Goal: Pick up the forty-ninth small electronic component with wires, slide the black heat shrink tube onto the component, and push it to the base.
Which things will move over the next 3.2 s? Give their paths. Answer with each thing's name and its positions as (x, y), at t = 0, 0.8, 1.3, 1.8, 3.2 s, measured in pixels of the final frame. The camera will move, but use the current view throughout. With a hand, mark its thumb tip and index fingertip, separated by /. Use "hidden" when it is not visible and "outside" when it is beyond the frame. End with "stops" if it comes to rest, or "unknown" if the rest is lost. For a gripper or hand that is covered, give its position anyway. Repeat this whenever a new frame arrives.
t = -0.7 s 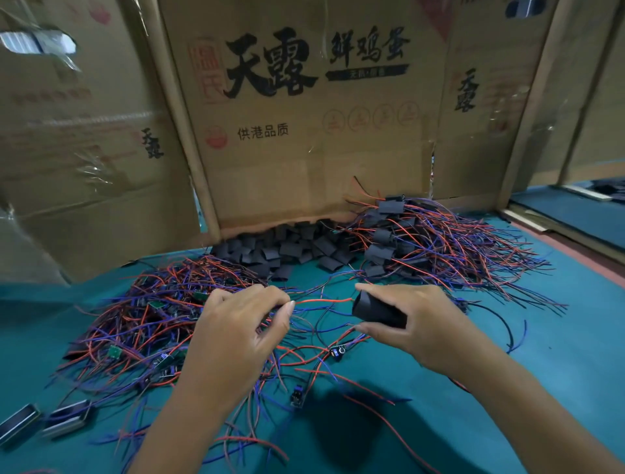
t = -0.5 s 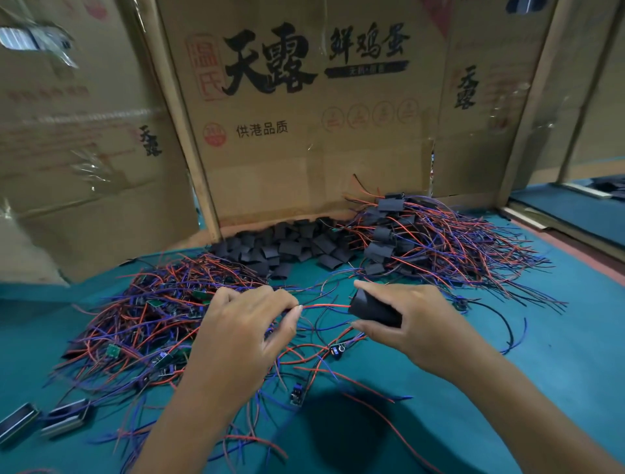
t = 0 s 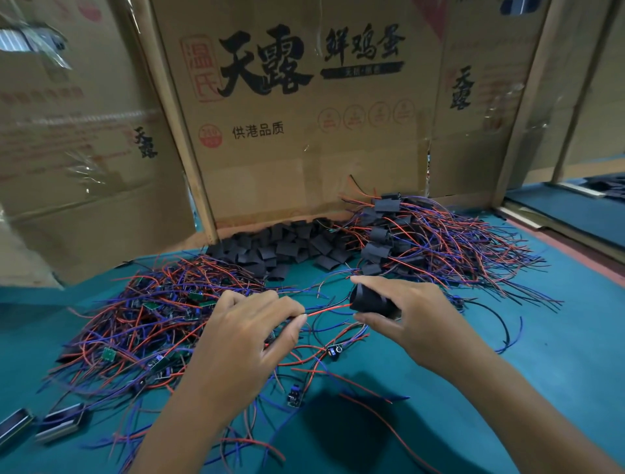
black heat shrink tube: (372, 301) (330, 342) (362, 320) (349, 326) (334, 335)
small circuit board with red and blue wires: (311, 314) (311, 338) (306, 326) (322, 325) hidden
left hand: (301, 312)/(303, 322) (316, 351)/(322, 332) (307, 338)/(299, 328) (325, 329)/(313, 332) (324, 328)/(305, 350)
right hand: (354, 317)/(350, 277) (321, 352)/(325, 332) (350, 332)/(360, 319) (337, 336)/(338, 314) (323, 346)/(315, 298)

